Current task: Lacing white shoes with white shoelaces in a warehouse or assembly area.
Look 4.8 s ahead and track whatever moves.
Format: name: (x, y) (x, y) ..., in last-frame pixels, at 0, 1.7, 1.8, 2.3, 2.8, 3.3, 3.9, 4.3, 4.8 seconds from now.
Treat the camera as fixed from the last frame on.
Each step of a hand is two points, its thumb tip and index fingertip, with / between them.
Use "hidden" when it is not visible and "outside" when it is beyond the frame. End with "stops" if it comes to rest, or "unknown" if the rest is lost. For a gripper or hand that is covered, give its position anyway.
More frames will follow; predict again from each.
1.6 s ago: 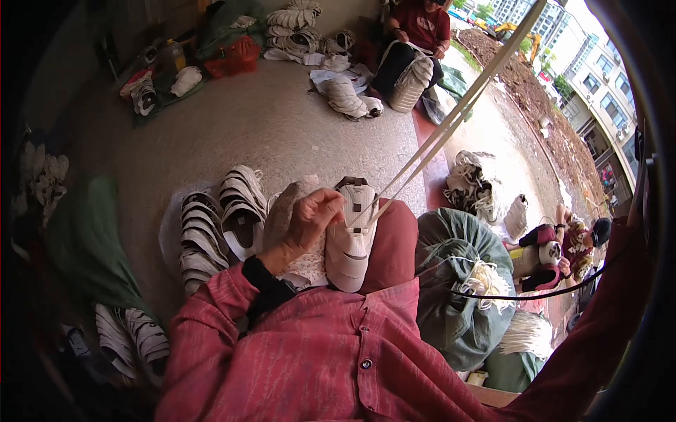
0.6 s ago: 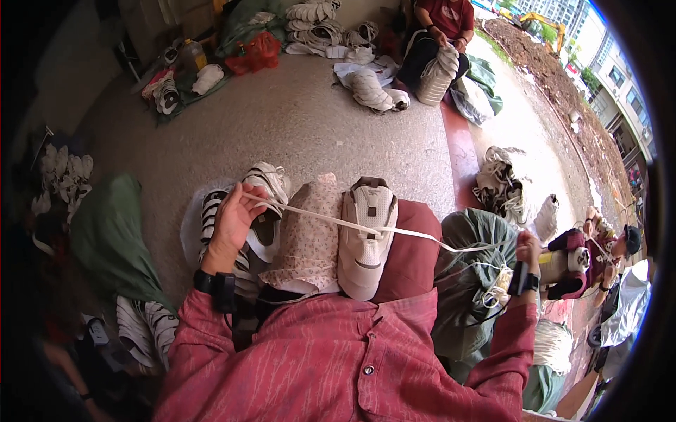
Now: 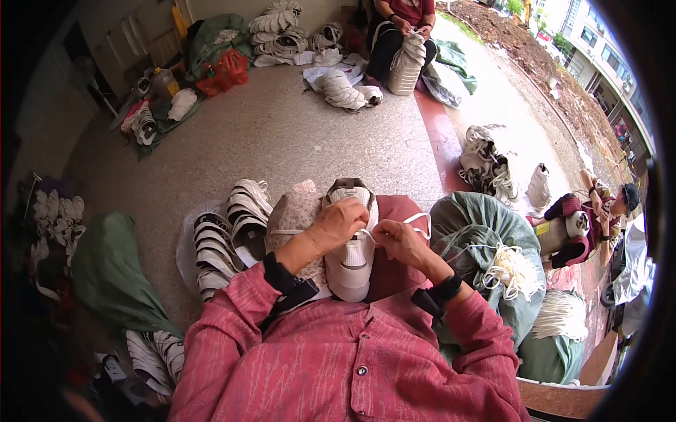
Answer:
white shoelace: (368, 233) (356, 236) (364, 237) (372, 239) (340, 218) (355, 233) (364, 233) (355, 232) (356, 233)
left hand: (363, 224)/(363, 219) (334, 199)/(334, 195) (356, 222)/(359, 218) (369, 231)/(367, 228) (172, 115)/(171, 114) (334, 232)/(331, 221) (352, 232)/(345, 224) (336, 188)/(340, 195) (300, 225)/(319, 223)
right hand: (376, 237)/(374, 239) (378, 238)/(377, 225) (378, 239)/(375, 229) (380, 238)/(379, 228) (376, 227)/(374, 226) (383, 234)/(387, 232) (383, 237)/(383, 237) (380, 224)/(378, 222) (429, 199)/(427, 198)

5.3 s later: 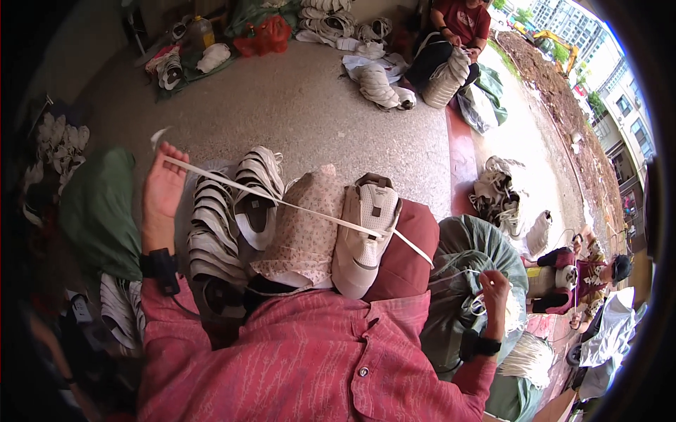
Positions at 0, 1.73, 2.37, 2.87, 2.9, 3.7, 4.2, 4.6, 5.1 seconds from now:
white shoelace: (354, 226) (358, 235) (361, 237) (359, 239) (359, 238) (357, 245) (384, 229) (380, 223) (405, 225)
left hand: (160, 152)/(166, 144) (352, 227)/(345, 227) (352, 234)/(347, 236) (352, 228)/(349, 225) (354, 226)/(352, 220) (349, 238)/(354, 217) (372, 248)/(367, 230) (362, 239)/(356, 229) (391, 251)/(397, 242)
right hand: (482, 275)/(481, 276) (372, 236)/(368, 233) (373, 236)/(368, 231) (373, 239)/(367, 234) (375, 238)/(370, 233) (368, 226)/(365, 223) (441, 168)/(435, 169) (516, 173)/(517, 176) (523, 207)/(517, 203)

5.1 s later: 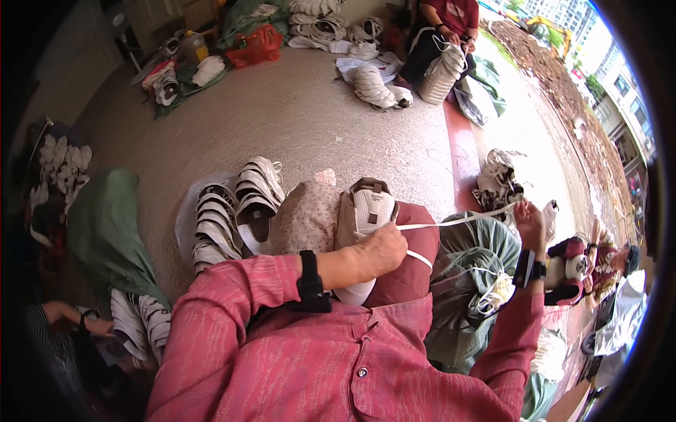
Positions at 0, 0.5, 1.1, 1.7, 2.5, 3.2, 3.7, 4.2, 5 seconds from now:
white shoelace: (408, 227) (374, 229) (364, 231) (367, 234) (366, 233) (357, 236) stops
left hand: (392, 256)/(398, 246) (232, 177)/(242, 182) (185, 197)/(194, 192) (346, 225)/(343, 224) (352, 227)/(352, 211) (343, 233)/(353, 214) (339, 232)/(356, 210) (349, 234)/(344, 228) (354, 225)/(360, 206)
right hand: (530, 200)/(524, 197) (516, 231)/(513, 231) (399, 240)/(399, 239) (395, 233)/(395, 240) (397, 237)/(399, 226) (365, 227)/(361, 221) stops

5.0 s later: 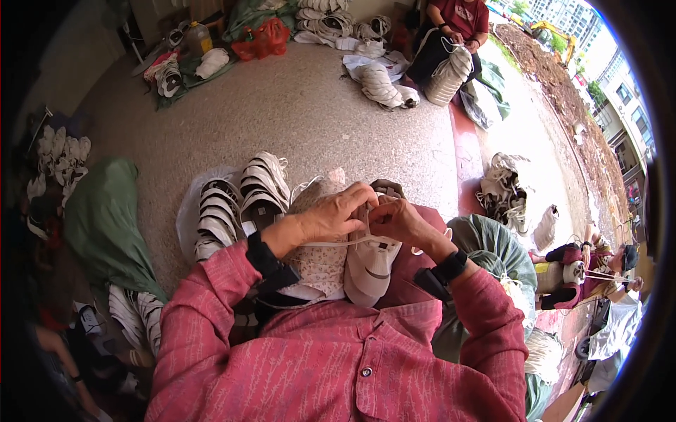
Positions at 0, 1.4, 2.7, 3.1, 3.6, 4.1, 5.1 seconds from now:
white shoelace: (369, 238) (389, 235) (379, 222) (382, 225) (385, 226) (384, 227) (397, 234)
left hand: (367, 226)/(373, 207) (393, 228)/(392, 225) (328, 181)/(335, 165) (385, 210)/(371, 213) (381, 218)/(372, 220) (376, 211)/(367, 214) (431, 196)/(418, 215)
right hand: (374, 230)/(373, 226) (407, 239)/(399, 218) (416, 233)/(411, 225) (406, 243)/(409, 235) (415, 237)/(413, 224) (417, 205)/(414, 200) (411, 237)/(412, 221)

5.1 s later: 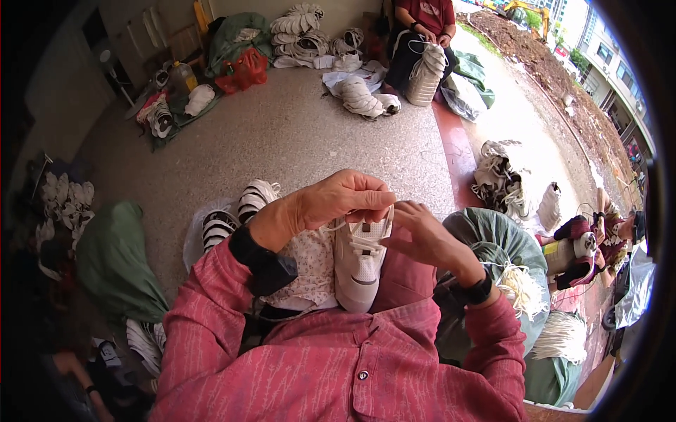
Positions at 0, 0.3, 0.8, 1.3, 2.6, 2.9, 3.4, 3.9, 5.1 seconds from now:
left hand: (389, 197)/(381, 217) (277, 158)/(292, 168) (137, 206)/(138, 185) (329, 224)/(330, 227) (360, 230)/(357, 227) (357, 229)/(358, 226) (356, 225)/(359, 191) (360, 229)/(368, 192) (359, 226)/(366, 198)
right hand: (386, 240)/(385, 224) (446, 208)/(434, 221) (530, 239)/(528, 235) (434, 227)/(428, 227) (376, 238)/(376, 232) (374, 236)/(374, 232) (379, 233)/(377, 226) (382, 229)/(382, 225) (378, 232)/(375, 226)

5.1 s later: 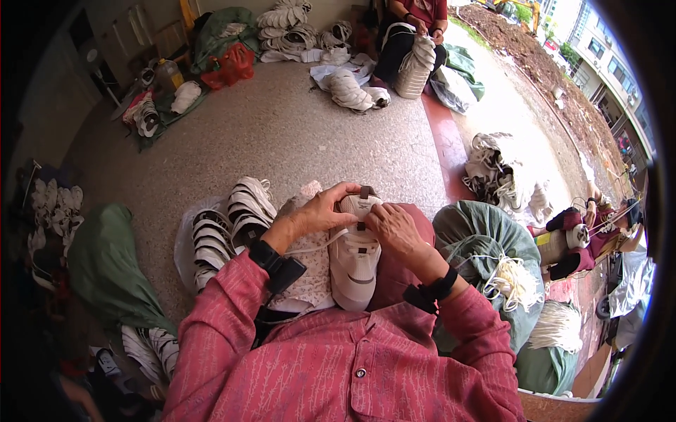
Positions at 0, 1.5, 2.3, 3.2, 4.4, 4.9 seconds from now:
left hand: (355, 223)/(360, 194) (351, 227)/(351, 224) (354, 228)/(352, 223) (155, 192)/(154, 192) (201, 240)/(208, 232) (278, 215)/(283, 217)
right hand: (373, 228)/(370, 222) (389, 227)/(389, 215) (373, 229)/(372, 226) (527, 212)/(525, 212) (495, 256)/(491, 253) (436, 223)/(432, 221)

